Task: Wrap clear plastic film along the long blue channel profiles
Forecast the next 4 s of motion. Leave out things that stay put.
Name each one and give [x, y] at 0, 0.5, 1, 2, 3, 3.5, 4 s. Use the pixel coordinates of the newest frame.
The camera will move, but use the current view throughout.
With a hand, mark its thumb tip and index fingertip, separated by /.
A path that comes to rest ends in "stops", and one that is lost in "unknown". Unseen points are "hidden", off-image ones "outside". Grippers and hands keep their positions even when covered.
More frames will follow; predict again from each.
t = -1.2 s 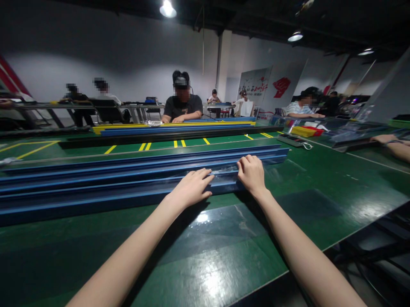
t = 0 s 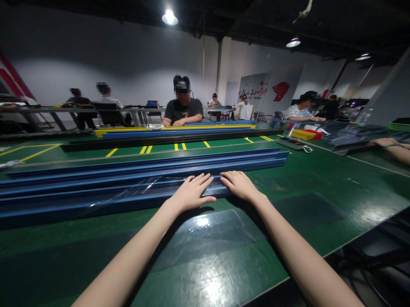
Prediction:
left hand: [216, 200]/[214, 179] [209, 187]/[208, 177] [209, 187]/[208, 177] [198, 185]/[201, 176] [206, 183]/[204, 179] [213, 189]/[213, 179] [211, 187]/[210, 181]
right hand: [221, 179]/[219, 175] [230, 176]/[228, 177] [230, 176]/[228, 177] [237, 166]/[241, 175] [233, 169]/[237, 176] [227, 174]/[230, 181] [231, 170]/[234, 176]

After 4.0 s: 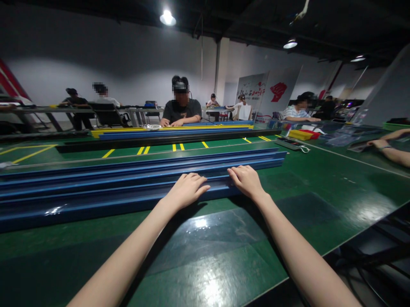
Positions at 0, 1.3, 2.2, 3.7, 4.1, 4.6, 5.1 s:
left hand: [209, 188]/[208, 181] [210, 189]/[211, 183] [207, 183]/[202, 182] [210, 188]/[208, 183] [209, 186]/[206, 183] [211, 187]/[208, 184] [215, 198]/[217, 186]
right hand: [229, 170]/[232, 177] [226, 175]/[226, 177] [236, 177]/[232, 177] [234, 178]/[230, 178] [237, 175]/[233, 175] [236, 176]/[232, 176] [249, 168]/[247, 171]

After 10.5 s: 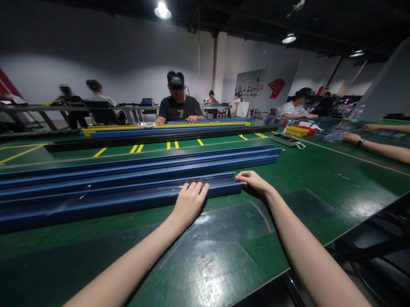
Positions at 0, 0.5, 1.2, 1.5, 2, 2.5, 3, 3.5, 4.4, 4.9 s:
left hand: [203, 194]/[207, 186] [204, 193]/[207, 186] [203, 193]/[207, 186] [203, 193]/[206, 186] [203, 193]/[206, 186] [203, 193]/[206, 186] [203, 193]/[206, 186] [206, 194]/[205, 189] [206, 192]/[199, 192] [205, 192]/[200, 192]

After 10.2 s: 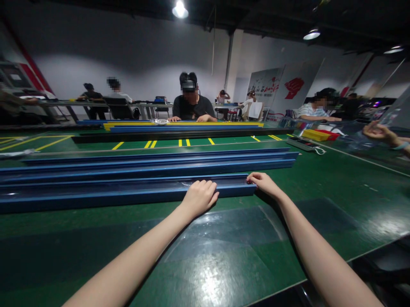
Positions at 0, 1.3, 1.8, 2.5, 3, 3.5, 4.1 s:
long blue channel profile: [136, 193] [129, 194] [127, 194] [128, 192] [132, 191] stops
left hand: [218, 193]/[213, 192] [202, 195]/[192, 189] [202, 195]/[191, 191] [201, 193]/[193, 187] [202, 194]/[193, 189] stops
right hand: [249, 179]/[247, 183] [218, 176]/[218, 179] [220, 180]/[217, 176] [226, 178]/[222, 175] [231, 177]/[226, 173] stops

